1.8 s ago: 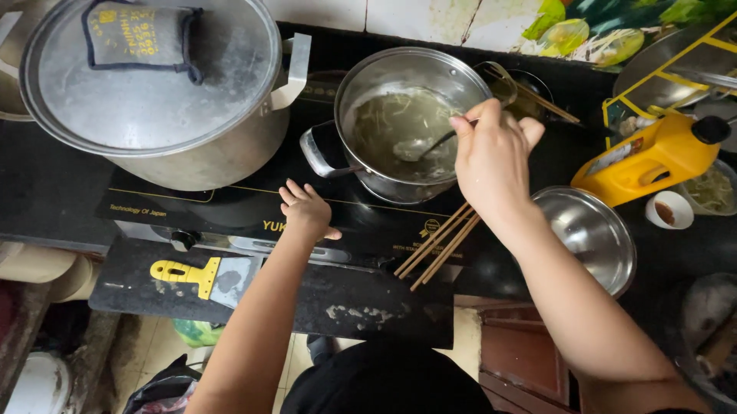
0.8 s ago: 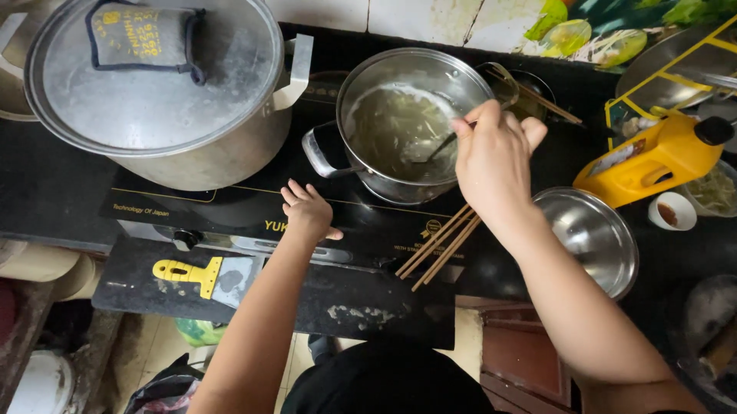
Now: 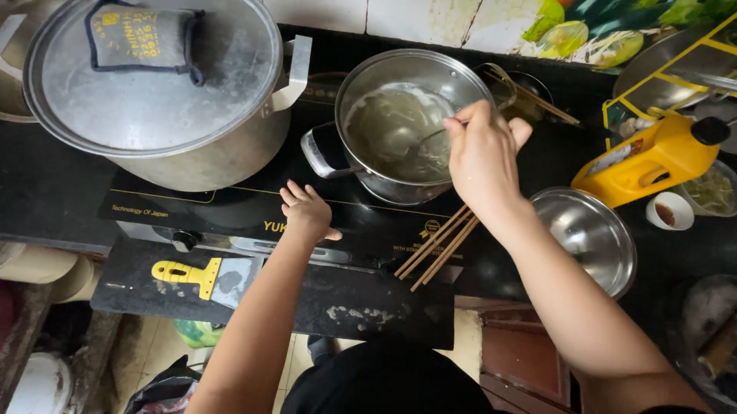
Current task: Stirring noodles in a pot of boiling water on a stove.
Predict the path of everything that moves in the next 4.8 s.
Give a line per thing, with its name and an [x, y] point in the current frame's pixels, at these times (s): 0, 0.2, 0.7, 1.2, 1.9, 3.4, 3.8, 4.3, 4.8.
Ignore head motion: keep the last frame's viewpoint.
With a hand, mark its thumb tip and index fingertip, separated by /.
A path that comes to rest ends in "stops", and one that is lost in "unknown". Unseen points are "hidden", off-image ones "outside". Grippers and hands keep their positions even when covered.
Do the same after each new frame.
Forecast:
metal slotted spoon: [428, 137] [441, 144] [431, 134] [445, 138] [445, 142] [454, 122] [473, 108] [487, 124] [502, 129]
right hand: [444, 121]/[460, 120] [447, 118]/[466, 117] [442, 118]/[457, 118] [455, 110]/[470, 111] [452, 114]/[470, 115] [481, 135]/[472, 127] [500, 144]/[488, 137] [554, 176]/[550, 158] [538, 184]/[535, 168]

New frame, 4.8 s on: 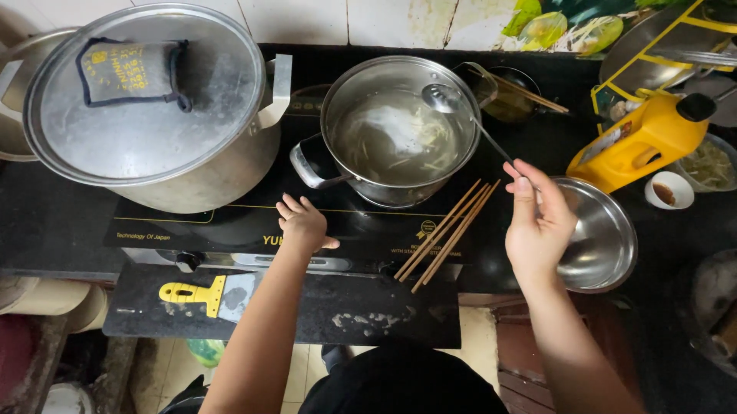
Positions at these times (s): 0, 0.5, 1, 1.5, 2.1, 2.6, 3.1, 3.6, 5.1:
metal slotted spoon: [479, 128] [477, 132] [477, 133] [476, 137] [438, 122] [432, 124] [427, 125] [422, 126] [428, 142]
right hand: [520, 178]/[515, 162] [522, 172]/[515, 155] [518, 171]/[510, 155] [511, 174]/[502, 158] [458, 150]/[449, 137] [449, 151]/[441, 137] [447, 152]/[437, 137] [442, 154]/[432, 139] [469, 171]/[457, 166]

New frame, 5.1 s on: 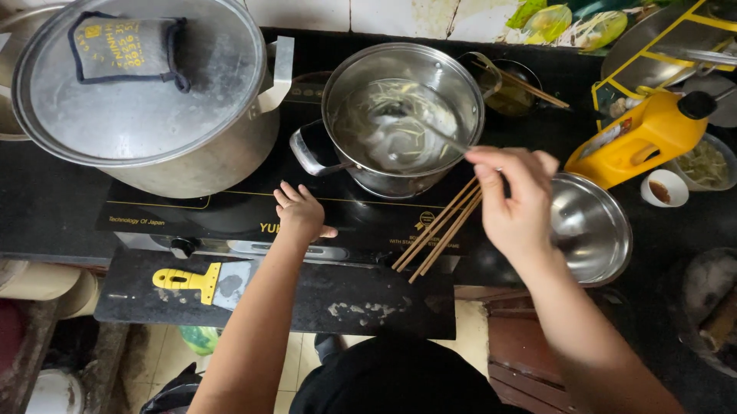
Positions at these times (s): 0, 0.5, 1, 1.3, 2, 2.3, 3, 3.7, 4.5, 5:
metal slotted spoon: [435, 131] [456, 109] [461, 115] [464, 116] [467, 135] [440, 134] [396, 121] [449, 120] [402, 143] [406, 110]
right hand: [475, 161]/[464, 156] [496, 100]/[493, 93] [483, 90]/[483, 87] [479, 93]/[478, 96] [483, 93]/[482, 109] [461, 102]/[457, 107] [423, 115]/[428, 111] [466, 107]/[481, 108] [423, 127]/[428, 129] [428, 106]/[441, 102]

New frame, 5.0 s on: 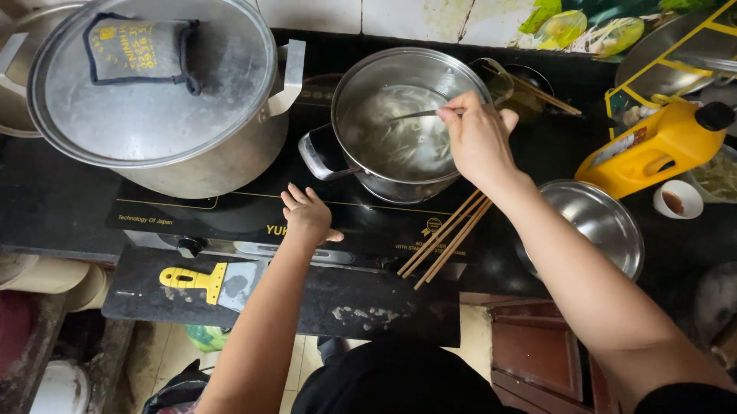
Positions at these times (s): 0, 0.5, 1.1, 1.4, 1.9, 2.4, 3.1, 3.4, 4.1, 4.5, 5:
metal slotted spoon: [415, 115] [457, 121] [447, 156] [408, 142] [452, 129] [448, 150] [450, 132] [455, 152] [438, 154] [436, 151] [431, 149]
right hand: [437, 111]/[450, 107] [473, 116]/[487, 114] [462, 138]/[470, 140] [425, 140]/[436, 136] [458, 126]/[472, 125] [458, 143]/[470, 147] [470, 128]/[482, 129] [471, 147]/[486, 147] [448, 150]/[463, 148] [451, 144]/[467, 144] [444, 142]/[459, 142]

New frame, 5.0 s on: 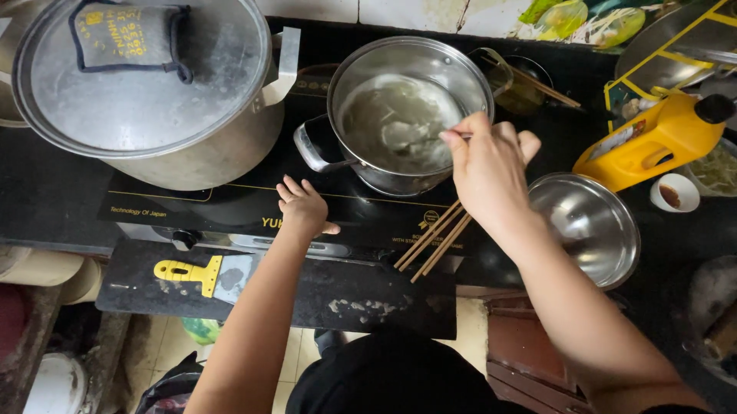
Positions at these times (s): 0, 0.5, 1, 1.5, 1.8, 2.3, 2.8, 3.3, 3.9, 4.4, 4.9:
metal slotted spoon: [428, 140] [418, 138] [416, 148] [411, 122] [429, 141] [410, 141] [448, 133] [423, 125] [431, 133] [430, 128] [421, 127]
right hand: [441, 133]/[456, 133] [436, 131]/[452, 132] [428, 138]/[439, 132] [425, 138]/[433, 128] [431, 148]/[443, 142] [416, 140]/[419, 132] [448, 109]/[453, 113] [429, 124]/[439, 121] [428, 120]/[444, 125] [431, 118]/[445, 121] [429, 117]/[440, 120]

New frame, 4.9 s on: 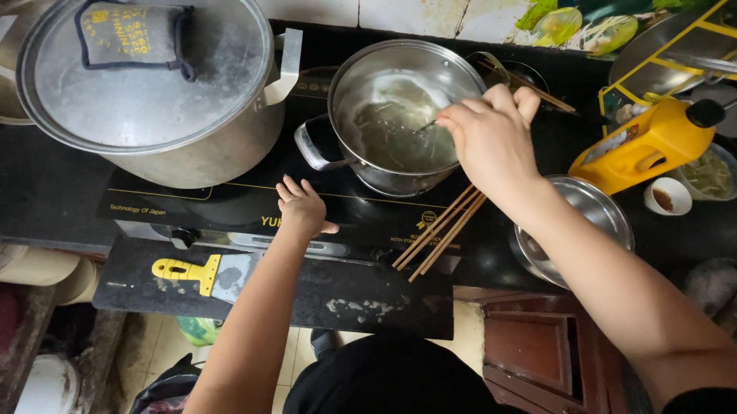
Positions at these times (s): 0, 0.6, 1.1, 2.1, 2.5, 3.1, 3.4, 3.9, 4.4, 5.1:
metal slotted spoon: [424, 128] [427, 124] [417, 134] [433, 119] [411, 135] [413, 142] [418, 142] [422, 128] [417, 136] [416, 137]
right hand: [432, 118]/[443, 121] [431, 119]/[442, 120] [425, 118]/[433, 118] [437, 115]/[446, 116] [423, 123]/[429, 124] [417, 135]/[422, 134] [419, 129]/[427, 128] [431, 126]/[436, 129] [421, 127]/[430, 129] [422, 128]/[429, 131]

